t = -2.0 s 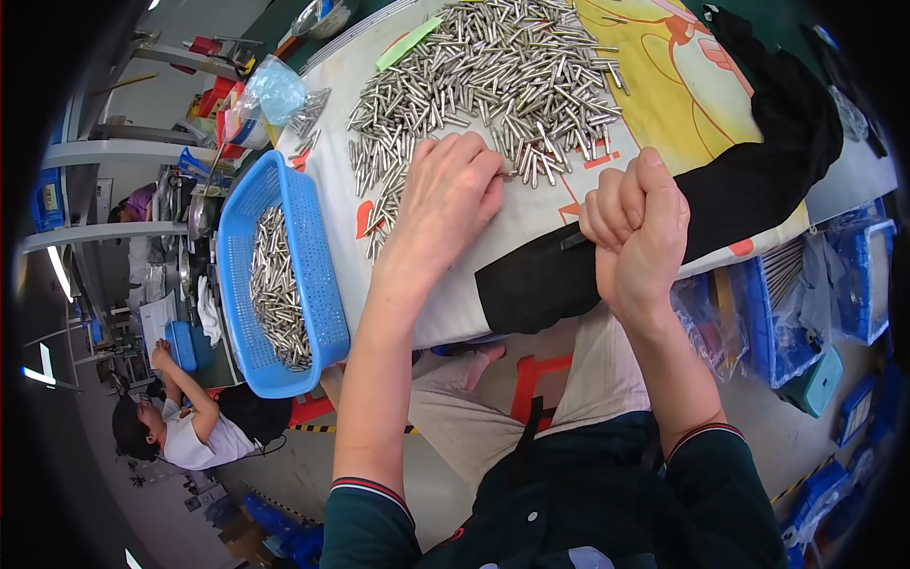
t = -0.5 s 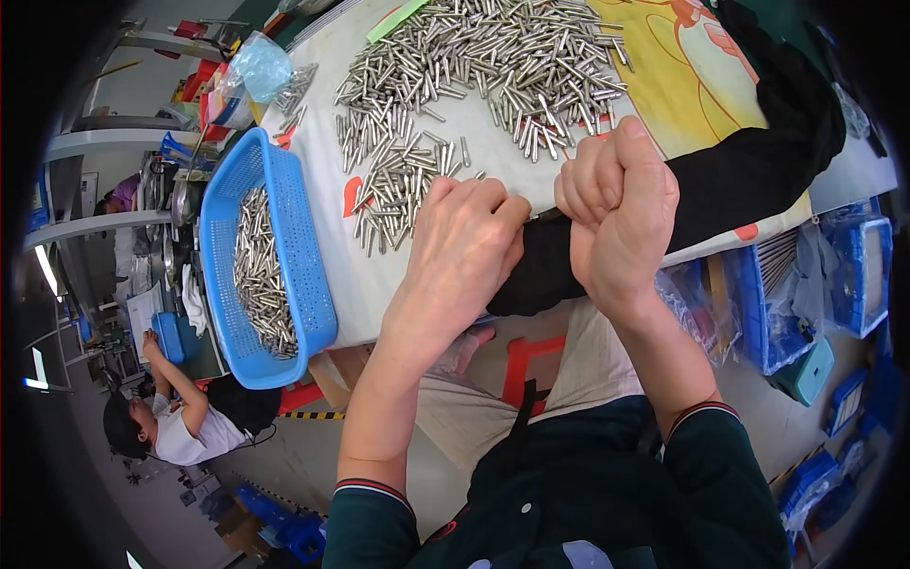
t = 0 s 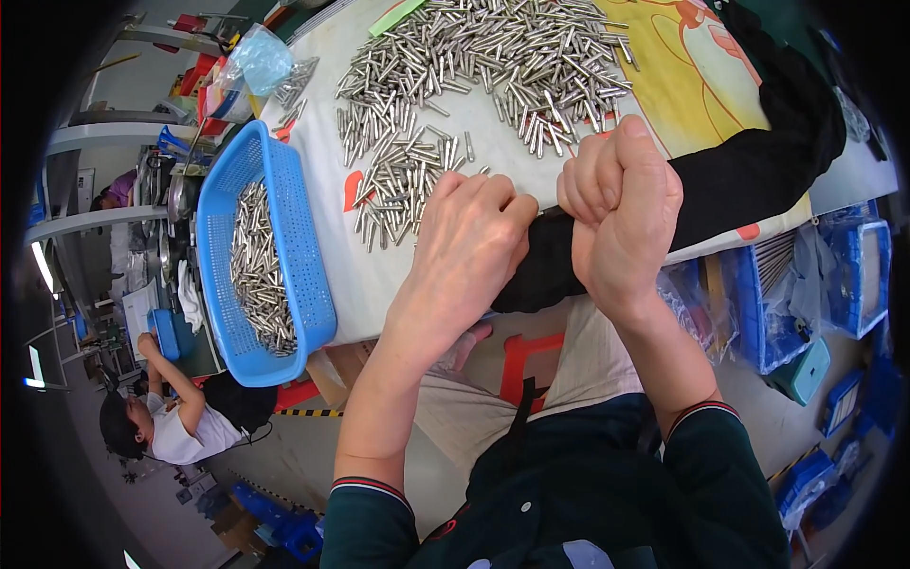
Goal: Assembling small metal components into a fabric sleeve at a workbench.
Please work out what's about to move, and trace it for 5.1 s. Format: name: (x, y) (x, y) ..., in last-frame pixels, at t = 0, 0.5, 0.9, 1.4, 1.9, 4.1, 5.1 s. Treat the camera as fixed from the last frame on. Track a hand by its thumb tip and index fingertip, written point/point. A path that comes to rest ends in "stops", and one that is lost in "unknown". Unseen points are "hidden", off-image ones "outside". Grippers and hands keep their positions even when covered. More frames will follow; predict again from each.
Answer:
thin flat metal hand tool: (553, 212) (561, 213) (567, 212) (562, 212) (571, 214) (584, 214) (584, 215)
left hand: (510, 228)/(519, 215) (510, 226)/(517, 219) (513, 225)/(516, 218) (513, 226)/(520, 218) (494, 222)/(500, 215) (492, 102)/(491, 96) (501, 209)/(507, 197)
right hand: (634, 118)/(615, 200) (654, 138)/(631, 212) (668, 135)/(644, 211) (647, 119)/(630, 198) (658, 126)/(639, 206) (656, 139)/(639, 212) (661, 132)/(642, 207)

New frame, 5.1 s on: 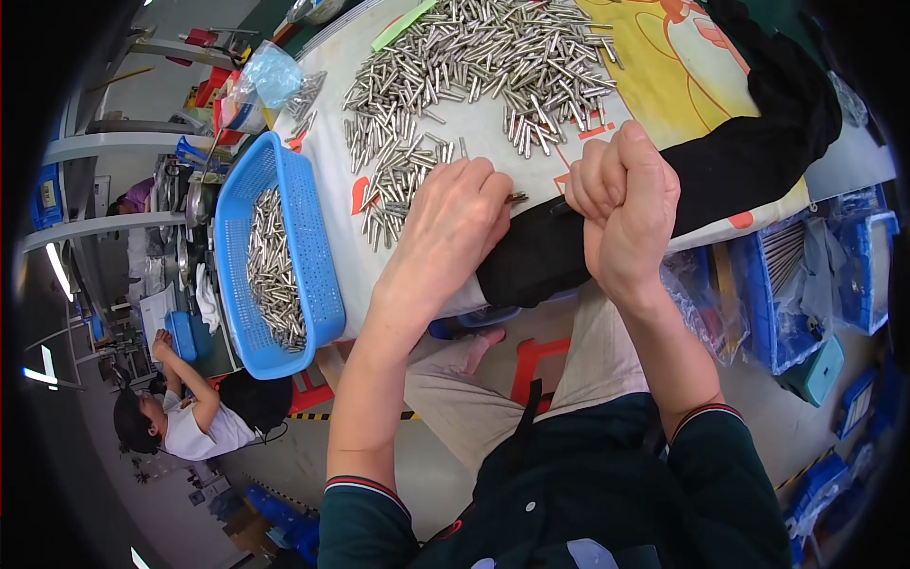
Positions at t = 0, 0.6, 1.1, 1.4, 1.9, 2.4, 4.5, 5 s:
thin flat metal hand tool: (562, 209) (567, 216) (557, 233) (553, 232) (550, 232) (545, 231) hidden hidden
bunch of small silver metal pins: (516, 199) (531, 247) stops
left hand: (493, 210)/(497, 198) (512, 263)/(511, 246) (511, 258)/(514, 248) (513, 257)/(515, 248) (514, 256)/(515, 249) (509, 261)/(509, 263) (512, 255)/(514, 249) (515, 260)/(513, 264)
right hand: (629, 124)/(618, 199) (652, 130)/(634, 210) (626, 136)/(613, 213) (618, 135)/(611, 210) (601, 130)/(604, 207) (594, 119)/(597, 203) unknown

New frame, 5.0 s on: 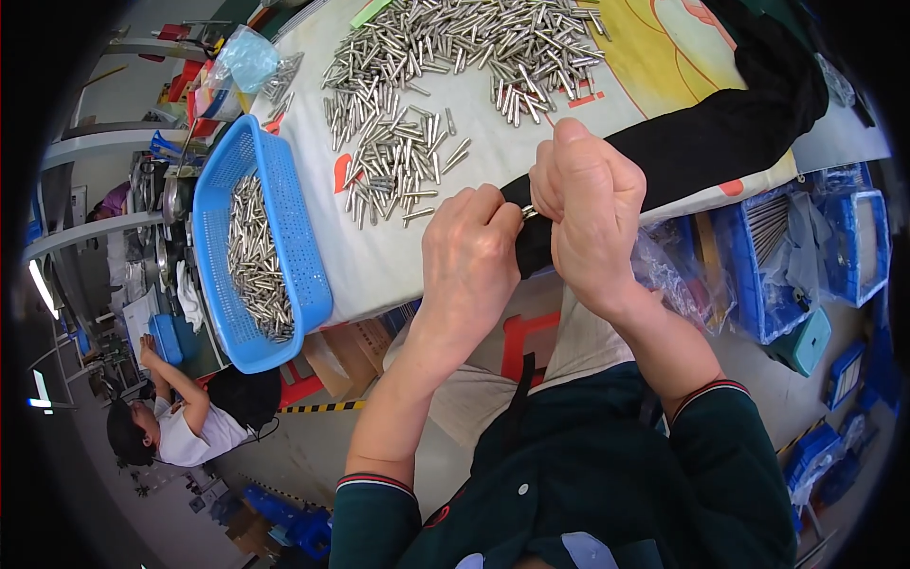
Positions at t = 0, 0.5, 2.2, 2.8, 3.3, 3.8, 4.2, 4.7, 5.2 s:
bunch of small silver metal pins: hidden hidden hidden (512, 122) (520, 121) (520, 121) (503, 127) (520, 202) (519, 208)
left hand: (505, 229)/(504, 232) (503, 221)/(505, 215) (479, 109)/(509, 95) (479, 125)/(493, 117) (494, 130)/(505, 118) (496, 129)/(504, 119) (480, 141)/(483, 129) (497, 222)/(499, 200) (501, 232)/(504, 210)
right hand: (569, 120)/(570, 197) (633, 118)/(621, 186) (639, 117)/(633, 177) stops

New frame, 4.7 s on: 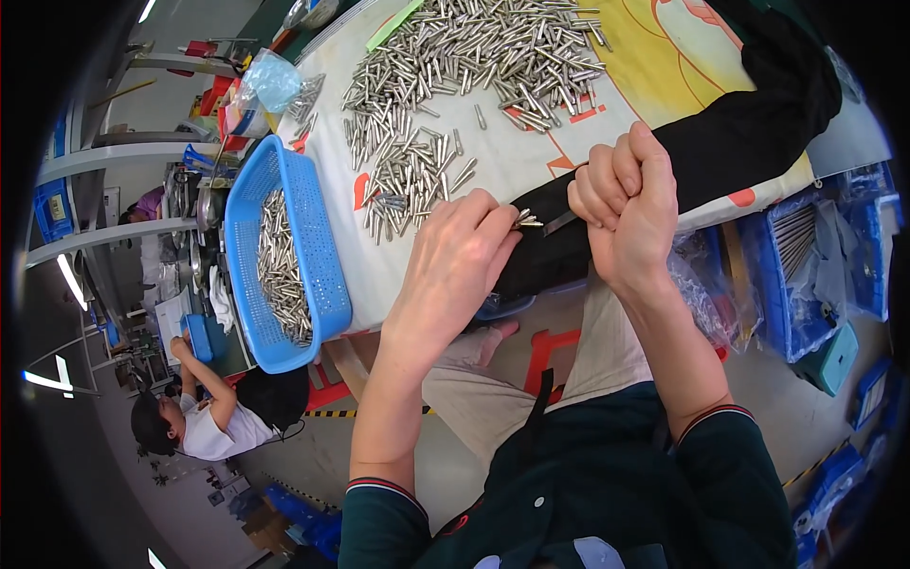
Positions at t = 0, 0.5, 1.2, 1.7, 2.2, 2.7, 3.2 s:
right hand: (635, 125)/(633, 188) (642, 118)/(633, 188) (619, 106)/(614, 179) (605, 108)/(599, 186) (629, 121)/(619, 201) unknown

